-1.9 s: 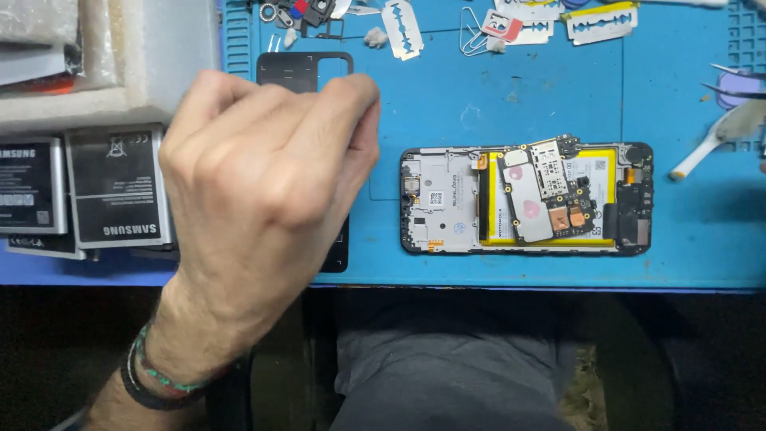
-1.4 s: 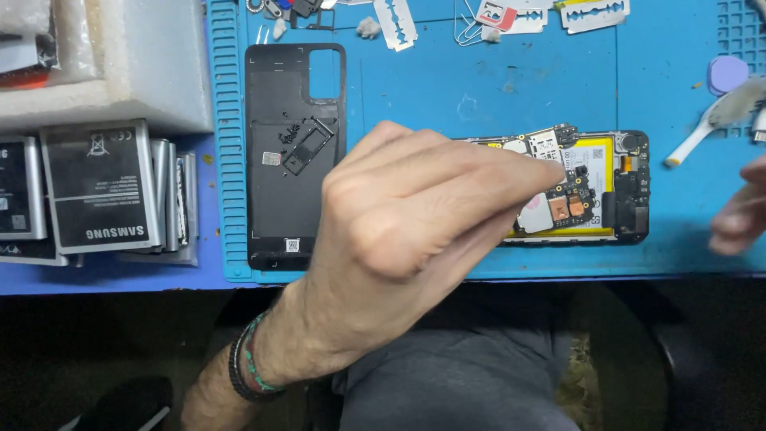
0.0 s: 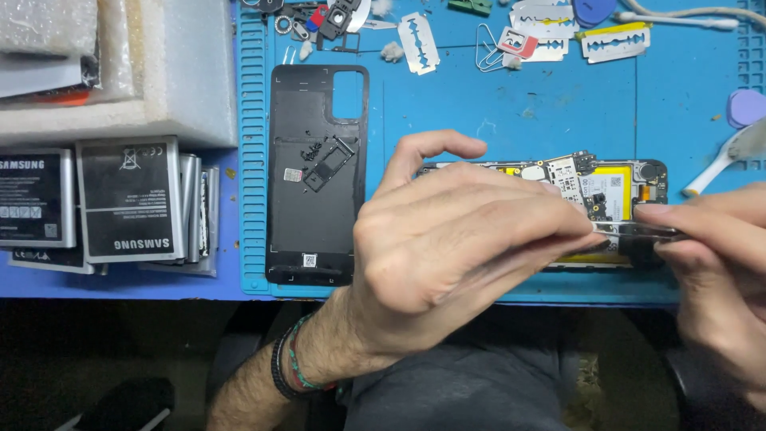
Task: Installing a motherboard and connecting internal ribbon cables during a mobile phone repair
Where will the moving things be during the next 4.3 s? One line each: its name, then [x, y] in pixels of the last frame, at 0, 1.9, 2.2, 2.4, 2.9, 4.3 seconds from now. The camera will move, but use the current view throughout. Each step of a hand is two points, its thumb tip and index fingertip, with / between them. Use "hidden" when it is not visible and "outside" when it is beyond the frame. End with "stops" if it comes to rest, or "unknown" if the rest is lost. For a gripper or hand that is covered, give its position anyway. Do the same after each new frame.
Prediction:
phone motherboard: [563, 192] [549, 191] [550, 192] [545, 199] [544, 205] [561, 200]
black tweezers: [652, 230] hidden [668, 230] [660, 232] [659, 234] [655, 223]
small white cotton ball: [600, 226] hidden [610, 188] [605, 190] stops
left hand: [588, 224]/[576, 227] [637, 281]/[588, 192] [642, 278]/[591, 190] [646, 287]/[587, 191] [652, 304]/[589, 197] [635, 287]/[590, 196]

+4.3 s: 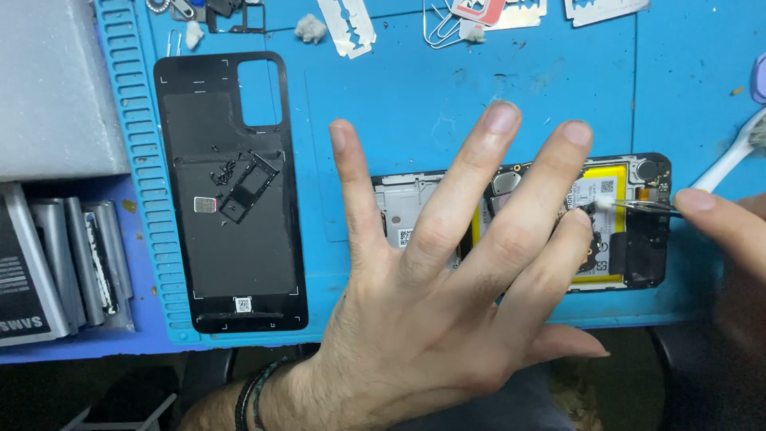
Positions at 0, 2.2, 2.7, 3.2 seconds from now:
phone motherboard: [539, 218] [553, 218] [553, 218] [622, 271]
black tweezers: [652, 207] hidden hidden outside
small white cotton ball: [590, 207] [356, 86] stops
left hand: [634, 360]/[576, 214] [358, 105]/[281, 65] [563, 283]/[571, 115] [644, 294]/[615, 214]

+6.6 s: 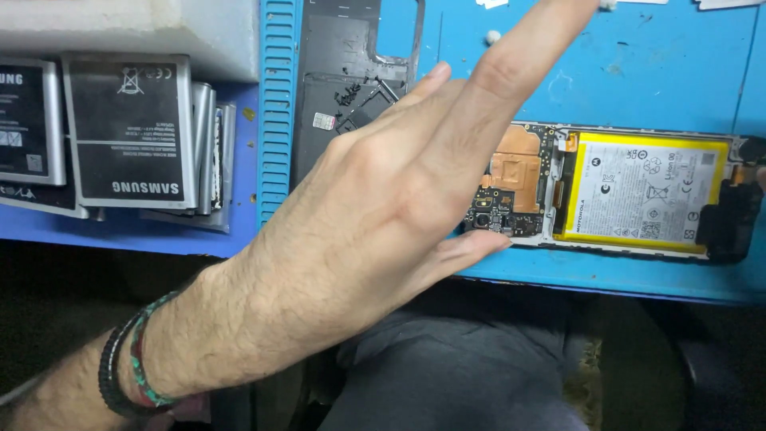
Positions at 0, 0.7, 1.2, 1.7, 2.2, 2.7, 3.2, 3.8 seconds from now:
phone motherboard: [507, 180] [513, 180] [510, 179] [513, 183] [499, 191] [499, 188] [498, 189] [504, 198]
left hand: [498, 254]/[552, 20] [515, 263]/[548, 47] [517, 271]/[549, 54] [510, 282]/[559, 79] [455, 264]/[532, 95] [471, 240]/[505, 112] [468, 224]/[509, 117] [479, 256]/[519, 134]

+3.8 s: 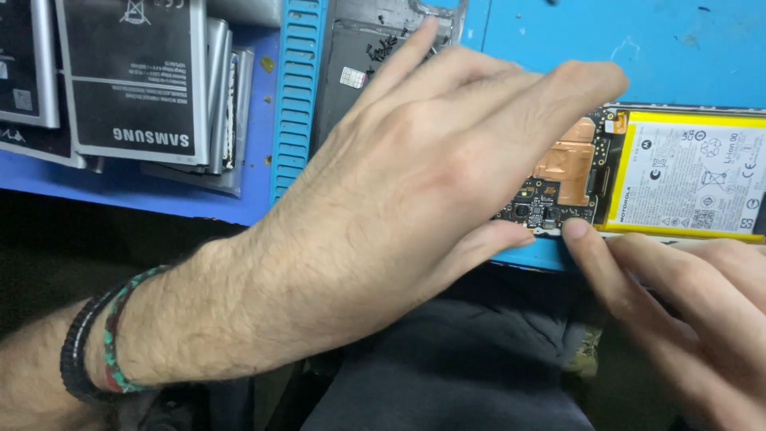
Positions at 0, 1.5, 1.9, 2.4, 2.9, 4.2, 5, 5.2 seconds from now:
phone motherboard: [555, 174] [577, 187] [579, 185] [587, 180] [587, 184] [592, 186] stops
left hand: [518, 236]/[606, 93] [526, 207]/[648, 96] [525, 189]/[639, 73] [529, 211]/[636, 109] [541, 200]/[646, 93] [561, 174]/[671, 58] [551, 171]/[643, 51] [559, 159]/[653, 39]
right hand: [634, 295]/[580, 226] [619, 284]/[571, 233] [622, 297]/[571, 235] [631, 279]/[575, 238] [632, 282]/[578, 248] [636, 276]/[576, 249] [583, 260]/[583, 212] [582, 264]/[585, 209]

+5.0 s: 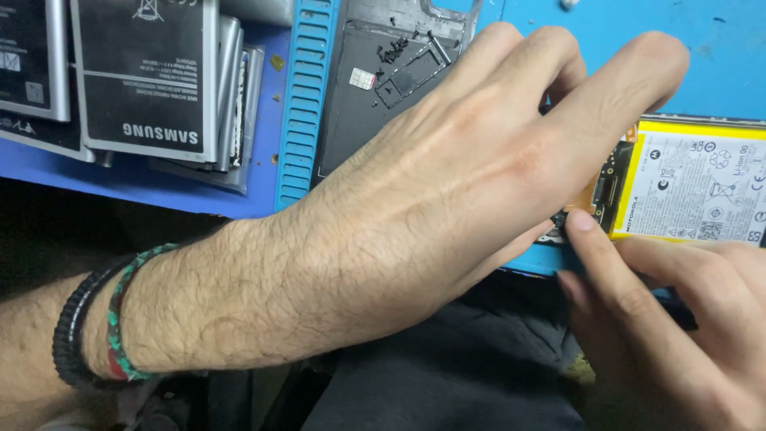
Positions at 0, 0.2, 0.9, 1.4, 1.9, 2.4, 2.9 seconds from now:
phone motherboard: [583, 195] [588, 196] [587, 193] [558, 182] [578, 208] [544, 176] [544, 176]
left hand: [547, 175]/[639, 58] [556, 163]/[650, 45] [533, 200]/[607, 102] [524, 214]/[598, 121] [546, 160]/[618, 117] [495, 228]/[468, 137] [505, 230]/[469, 174]
right hand: [576, 265]/[578, 217] [575, 268]/[580, 214] [577, 265]/[574, 220] [570, 269]/[567, 219] [571, 275]/[569, 228] [591, 293]/[587, 243] [642, 265]/[634, 213]

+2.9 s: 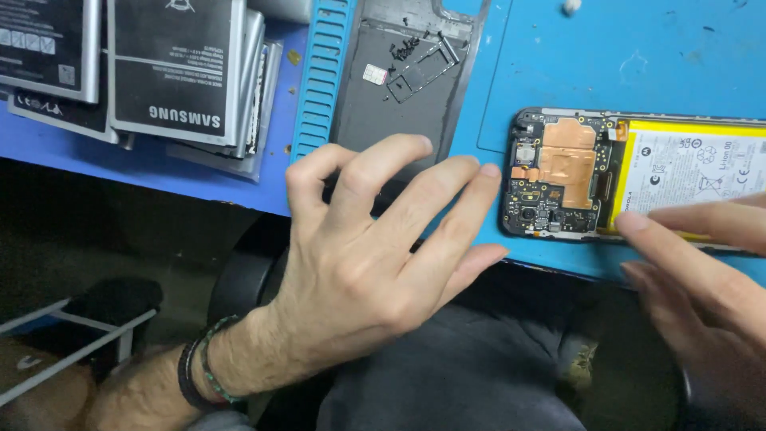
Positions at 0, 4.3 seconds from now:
left hand: [520, 228]/[487, 175] [587, 237]/[518, 127]
right hand: [644, 270]/[637, 219] [710, 262]/[669, 218]

